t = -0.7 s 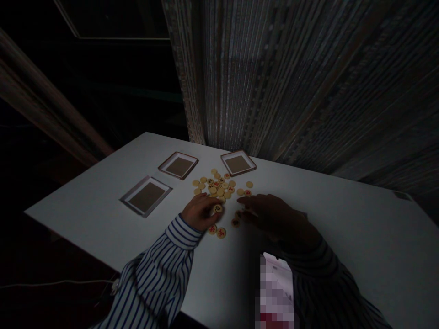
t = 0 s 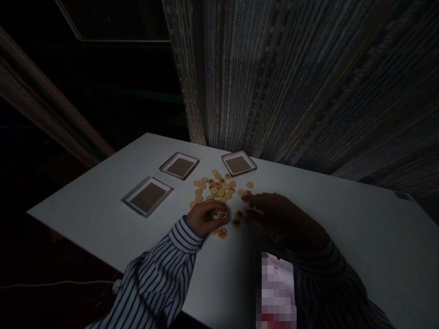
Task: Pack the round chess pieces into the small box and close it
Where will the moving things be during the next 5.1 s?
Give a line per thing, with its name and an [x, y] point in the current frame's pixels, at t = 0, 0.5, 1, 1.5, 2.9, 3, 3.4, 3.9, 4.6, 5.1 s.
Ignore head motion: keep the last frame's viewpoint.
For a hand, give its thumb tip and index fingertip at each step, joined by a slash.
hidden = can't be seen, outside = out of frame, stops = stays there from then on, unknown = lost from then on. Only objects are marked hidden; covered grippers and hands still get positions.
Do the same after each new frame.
round wooden chess piece: [222, 215] [203, 197] [209, 197] [197, 189] [298, 183] [299, 186] [299, 187] [301, 190] [303, 198] hidden
left hand: [227, 221]/[227, 213] [213, 202]/[206, 194] [216, 199]/[207, 196] [201, 183]/[193, 184] [297, 178]/[292, 177] [300, 180]/[294, 180] [297, 183]/[292, 184] [303, 189]/[296, 189] [296, 191]/[293, 192] [292, 190]/[292, 192]
right hand: [250, 211]/[242, 200] [253, 210]/[244, 198] [259, 207]/[249, 194] [270, 207]/[258, 192] [304, 190]/[295, 179] [305, 191]/[295, 181] [298, 196]/[292, 187] [299, 199]/[292, 192] [302, 205]/[299, 200] [304, 213]/[301, 210]

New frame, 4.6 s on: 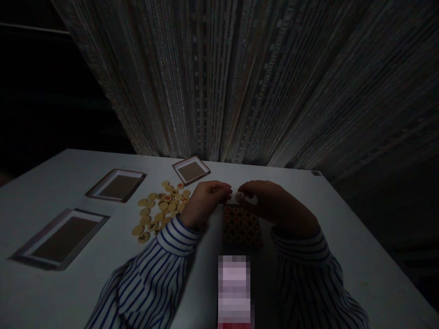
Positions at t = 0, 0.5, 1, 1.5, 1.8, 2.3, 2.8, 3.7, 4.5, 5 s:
right hand: [242, 201]/[240, 197] [247, 207]/[245, 205] [248, 214]/[246, 212] [248, 215]/[246, 212] [246, 215]/[245, 213] [248, 213]/[245, 212] [246, 212]/[240, 211] stops

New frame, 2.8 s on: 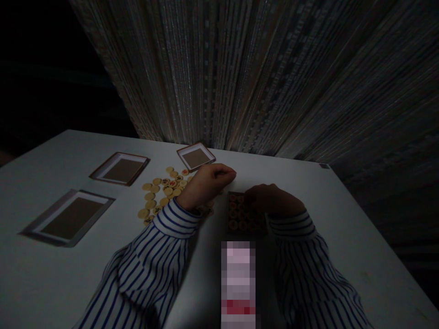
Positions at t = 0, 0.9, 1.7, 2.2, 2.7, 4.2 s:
left hand: [236, 175]/[236, 178] [236, 175]/[236, 178] [235, 174]/[235, 177] [235, 174]/[234, 177] [234, 174]/[234, 177] [225, 165]/[225, 165]
right hand: [252, 201]/[245, 200] [251, 201]/[245, 201] [254, 201]/[247, 201] [253, 201]/[246, 201] [253, 201]/[246, 201] [271, 165]/[265, 163]

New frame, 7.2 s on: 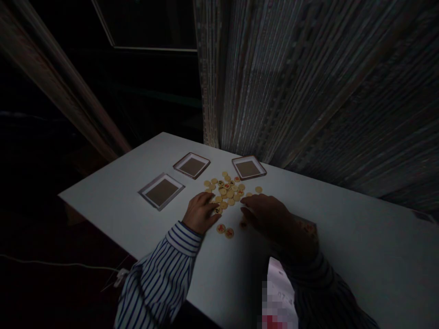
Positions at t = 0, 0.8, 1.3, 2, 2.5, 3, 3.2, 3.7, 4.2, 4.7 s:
round wooden chess piece: [215, 210] [217, 210] [217, 204] [223, 204] [226, 204] [242, 203] [248, 200] [266, 197] [288, 195] [297, 191]
left hand: [219, 215]/[219, 206] [220, 213]/[221, 206] [220, 208]/[219, 200] [224, 209]/[225, 198] [228, 210]/[230, 197] [246, 209]/[245, 198] [255, 208]/[252, 198] [274, 204]/[271, 195] [295, 193]/[292, 190] [301, 188]/[302, 183]
right hand: [245, 209]/[242, 205] [247, 210]/[243, 205] [251, 210]/[245, 203] [264, 215]/[258, 209] [276, 219]/[269, 210] [284, 218]/[276, 210] [288, 217]/[279, 209] [297, 215]/[288, 205] [313, 213]/[305, 204] [320, 212]/[311, 202]

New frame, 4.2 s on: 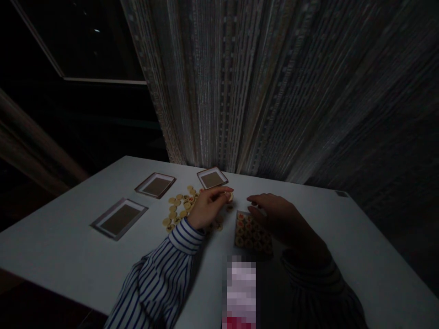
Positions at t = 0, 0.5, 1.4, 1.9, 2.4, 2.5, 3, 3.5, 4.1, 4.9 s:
round wooden chess piece: [229, 196] [238, 192] [245, 196] [247, 199] [248, 202] [248, 202] [252, 209] hidden hidden hidden
left hand: [232, 194]/[234, 192] [239, 189]/[243, 185] [244, 193]/[245, 194] [248, 197]/[250, 201] [246, 199]/[248, 202] [246, 199]/[248, 203] [239, 198]/[241, 201] [236, 200]/[237, 203] stops
right hand: [250, 208]/[246, 202] [256, 206]/[251, 199] [251, 203]/[247, 196] [250, 204]/[248, 200] [248, 207]/[247, 202] [247, 207]/[247, 203] [253, 214]/[252, 212] [251, 220]/[250, 219] [249, 222]/[249, 222] [250, 222]/[248, 223]

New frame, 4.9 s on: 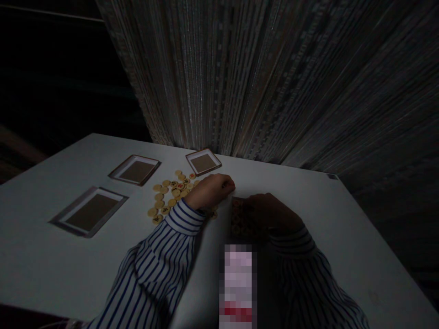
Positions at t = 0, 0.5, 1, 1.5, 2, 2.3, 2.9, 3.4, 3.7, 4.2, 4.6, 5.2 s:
round wooden chess piece: hidden hidden hidden hidden [201, 223] [201, 223] [201, 223] [201, 223] [200, 221] [201, 221] [201, 217] [206, 206]
left hand: [232, 188]/[233, 191] [232, 188]/[232, 191] [231, 187]/[232, 191] [230, 185]/[230, 190] [223, 178]/[223, 181] [212, 169]/[212, 168] [213, 166]/[211, 166] [204, 212]/[199, 208] [203, 225]/[196, 222] [200, 226]/[198, 225] [201, 220]/[201, 215] [210, 210]/[212, 201]
right hand: [247, 209]/[244, 209] [247, 209]/[243, 208] [257, 205]/[251, 205] [258, 200]/[255, 202] [258, 189]/[254, 187] [261, 187]/[255, 187] [254, 190]/[253, 189] [247, 191]/[247, 189] [232, 198]/[232, 197] [235, 201]/[233, 202] [235, 200]/[236, 201] [238, 198]/[239, 196]

